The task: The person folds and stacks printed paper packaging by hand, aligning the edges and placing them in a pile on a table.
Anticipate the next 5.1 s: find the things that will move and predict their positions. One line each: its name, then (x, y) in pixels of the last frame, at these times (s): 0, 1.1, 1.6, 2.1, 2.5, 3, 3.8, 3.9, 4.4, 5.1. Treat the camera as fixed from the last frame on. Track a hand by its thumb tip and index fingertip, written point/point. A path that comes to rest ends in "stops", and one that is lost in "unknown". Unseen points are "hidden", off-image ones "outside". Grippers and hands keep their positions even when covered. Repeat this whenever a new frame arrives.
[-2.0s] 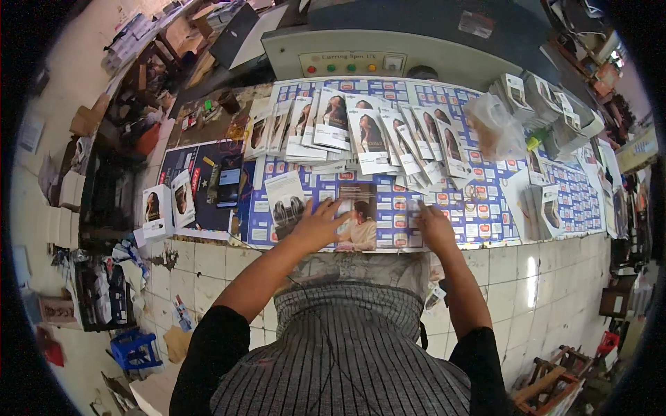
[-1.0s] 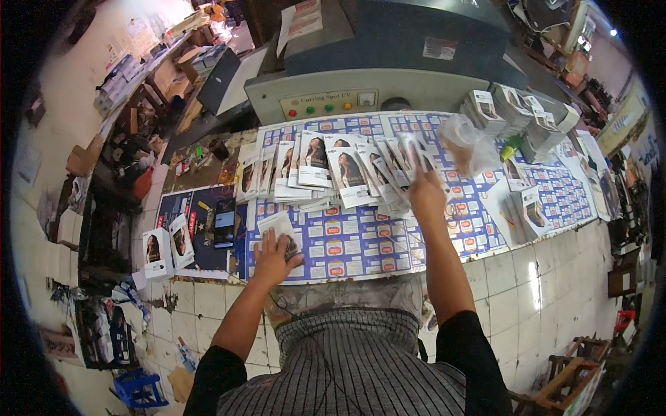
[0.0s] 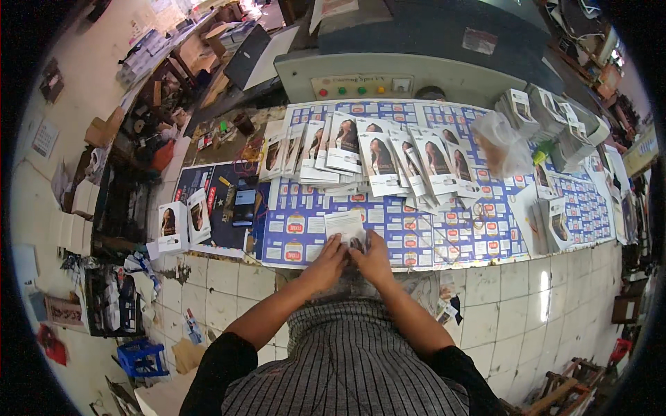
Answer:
folded printed paper package with woman's portrait: (347, 235) (344, 233) (340, 224) (354, 231) (366, 241) (378, 242) (364, 237) stops
left hand: (343, 261)/(343, 242) (336, 235)/(338, 229) (338, 231)/(347, 226) (329, 227)/(349, 226) (345, 244)/(337, 231) (376, 256)/(379, 234) (346, 246)/(345, 224) (346, 245)/(345, 223) (347, 255)/(344, 222) (347, 265)/(345, 225)
right hand: (352, 247)/(369, 225) (361, 234)/(363, 224) (359, 235)/(365, 214) (359, 240)/(357, 227) (390, 241)/(395, 235) (401, 237)/(397, 233) (362, 249)/(366, 223) (359, 249)/(362, 223) stops

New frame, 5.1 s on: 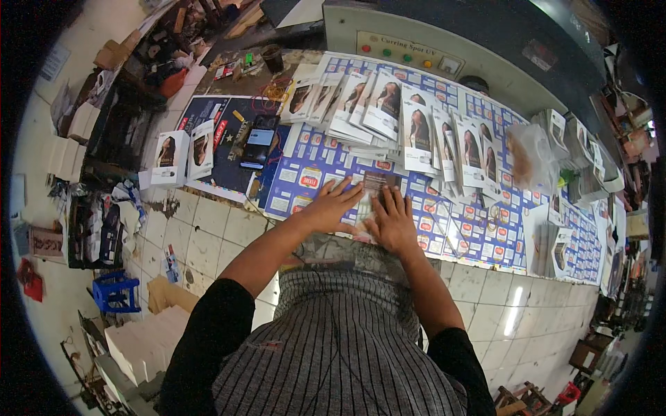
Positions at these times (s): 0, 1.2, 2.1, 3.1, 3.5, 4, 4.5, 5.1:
folded printed paper package with woman's portrait: (376, 206) (374, 207) (374, 209) (373, 205) (366, 191) (347, 189) (353, 173) (319, 171)
bunch of folded printed paper packages: (491, 167) (491, 167) (491, 167) (491, 167) (491, 167) (491, 167) (491, 167) (473, 167)
left hand: (353, 232)/(360, 189) (353, 233)/(372, 193) (349, 233)/(380, 194) (346, 229)/(367, 196) (358, 200)/(358, 196) (318, 178)/(338, 174) (339, 177)/(347, 169) (310, 174)/(314, 166)
right hand: (368, 218)/(375, 193) (423, 220)/(438, 204) (418, 194)/(415, 173) (393, 214)/(408, 201) (351, 221)/(358, 195) (371, 220)/(368, 222) (463, 177)/(468, 181) (464, 162)/(490, 163)

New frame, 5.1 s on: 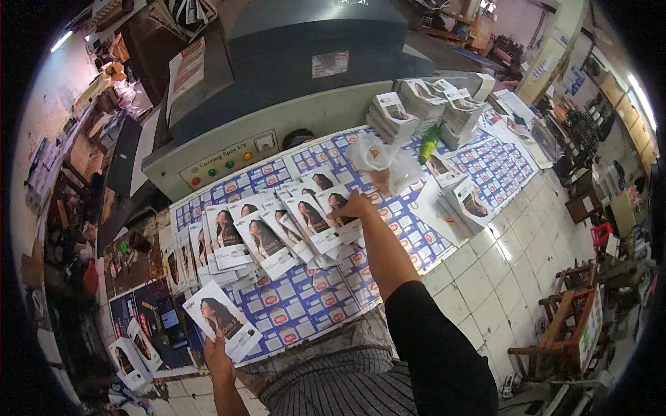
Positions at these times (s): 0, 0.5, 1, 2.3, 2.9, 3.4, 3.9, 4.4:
folded printed paper package with woman's portrait: (312, 220) (307, 224) (315, 241) (253, 309) (249, 316) hidden hidden hidden
folded printed paper package with woman's portrait: (222, 321) (223, 313) (266, 305) (256, 333) (255, 338) (276, 333) hidden hidden
bunch of folded printed paper packages: (340, 211) (345, 214) (355, 232) (346, 293) (333, 288) (290, 296) (299, 334) (340, 286)
left hand: (217, 330)/(217, 319) (218, 327)/(218, 316) (258, 313)/(262, 306) (249, 329)/(249, 322) (244, 337)/(245, 328) (265, 334)/(267, 323) (270, 316)/(283, 309) (322, 280)/(315, 276)
right hand: (329, 215)/(355, 191) (334, 207)/(335, 201) (353, 223)/(351, 215) (347, 282)/(347, 269) (320, 272)/(331, 256) (300, 289)/(300, 278) (298, 317)/(297, 301) (346, 270)/(343, 259)

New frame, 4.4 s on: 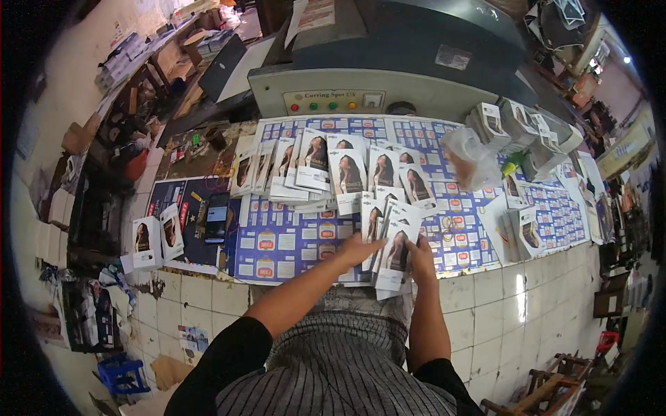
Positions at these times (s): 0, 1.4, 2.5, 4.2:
bunch of folded printed paper packages: (395, 250) (343, 237) (344, 251) (351, 264)
left hand: (384, 236)/(377, 233) (343, 264)/(316, 210) (343, 271)/(319, 217) (352, 285)/(329, 230)
right hand: (406, 238)/(406, 229) (344, 258)/(352, 217) (370, 229)/(353, 223) (352, 275)/(361, 235)

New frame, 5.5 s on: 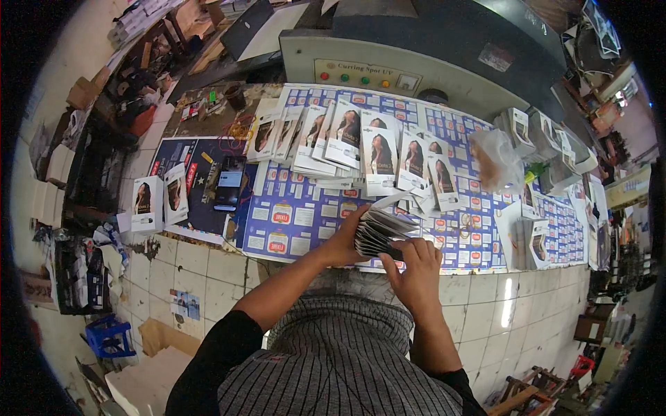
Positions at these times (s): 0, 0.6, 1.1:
right hand: (383, 257)/(395, 239) (392, 248)/(404, 237) (398, 254)/(398, 250)

